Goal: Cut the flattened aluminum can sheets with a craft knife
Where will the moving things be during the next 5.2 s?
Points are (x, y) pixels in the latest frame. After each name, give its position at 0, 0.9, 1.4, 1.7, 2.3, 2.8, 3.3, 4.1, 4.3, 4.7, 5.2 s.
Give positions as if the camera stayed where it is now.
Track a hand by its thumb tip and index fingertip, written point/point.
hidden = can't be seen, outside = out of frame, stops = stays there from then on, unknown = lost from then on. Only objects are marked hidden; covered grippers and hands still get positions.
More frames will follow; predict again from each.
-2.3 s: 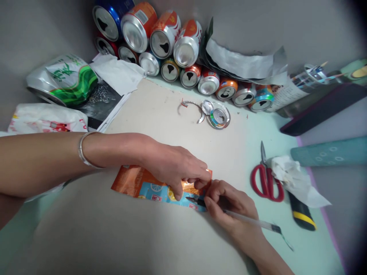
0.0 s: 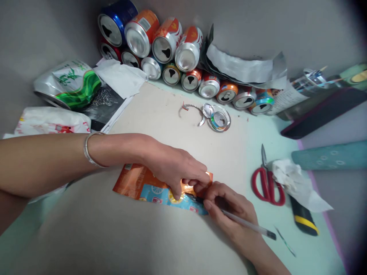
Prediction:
clear pen with black grip: (233, 217) (247, 208) (247, 210) (247, 211) (245, 211) (246, 212) (245, 210) (242, 209) stops
left hand: (177, 193)/(189, 187) (182, 196)/(192, 189) (182, 198)/(196, 187) (183, 197)/(196, 186) (182, 197)/(195, 186) (183, 196)/(195, 187) (183, 197)/(194, 187) (183, 197)/(194, 187) (183, 197)/(194, 187) (183, 198)/(195, 186) (182, 200)/(195, 187)
right hand: (205, 197)/(211, 209) (222, 199)/(230, 204) (217, 190)/(225, 202) (217, 189)/(225, 202) (215, 188)/(223, 202) (215, 189)/(224, 203) (214, 188)/(224, 202) (212, 188)/(221, 201) stops

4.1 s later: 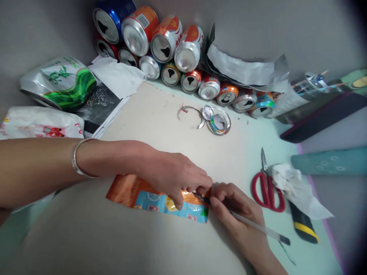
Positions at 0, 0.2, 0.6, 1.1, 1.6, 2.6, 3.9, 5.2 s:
orange and blue flattened can sheet: (157, 196) (157, 196) (158, 195) (157, 196) (157, 196) (157, 196) (174, 180) (174, 179)
left hand: (181, 204)/(193, 194) (181, 204)/(193, 194) (181, 205)/(194, 194) (180, 208)/(193, 195) (180, 206)/(193, 195) (179, 200)/(193, 194) (173, 190)/(192, 192) (172, 193)/(189, 189)
right hand: (211, 195)/(220, 209) (211, 195)/(220, 209) (210, 197)/(220, 210) (209, 197)/(219, 210) (208, 198)/(219, 212) (206, 200)/(215, 211) (210, 200)/(218, 212) (204, 200)/(213, 209)

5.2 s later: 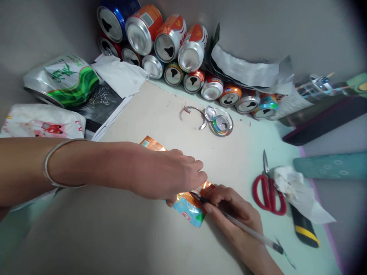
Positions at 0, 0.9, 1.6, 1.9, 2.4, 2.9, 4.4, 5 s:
orange and blue flattened can sheet: (175, 180) (175, 180) (175, 180) (175, 181) (175, 180) (176, 194) (176, 202) (176, 209)
clear pen with black grip: (238, 222) (236, 223) (236, 228) (233, 225) (251, 216) (268, 210) (240, 185) (242, 186)
left hand: (173, 194)/(190, 190) (173, 194)/(190, 191) (172, 193)/(189, 190) (174, 193)/(189, 191) (170, 195)/(189, 189) (169, 203)/(188, 193) (161, 199)/(164, 174) (160, 203)/(162, 177)
right hand: (205, 202)/(214, 211) (202, 204)/(212, 212) (203, 207)/(211, 216) (201, 205)/(208, 213) (221, 197)/(226, 195) (252, 193)/(236, 185) (222, 172)/(223, 164) (224, 174)/(222, 173)

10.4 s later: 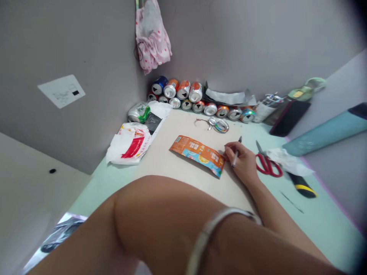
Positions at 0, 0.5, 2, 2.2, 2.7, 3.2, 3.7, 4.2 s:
orange and blue flattened can sheet: (197, 154) (197, 154) (191, 171) stops
clear pen with black grip: (236, 153) (243, 138) (234, 170) (247, 167) (241, 184) stops
right hand: (226, 148)/(224, 149) (231, 142)/(228, 143) (225, 165)/(225, 169) (230, 161)/(232, 168) (218, 178)/(226, 183) stops

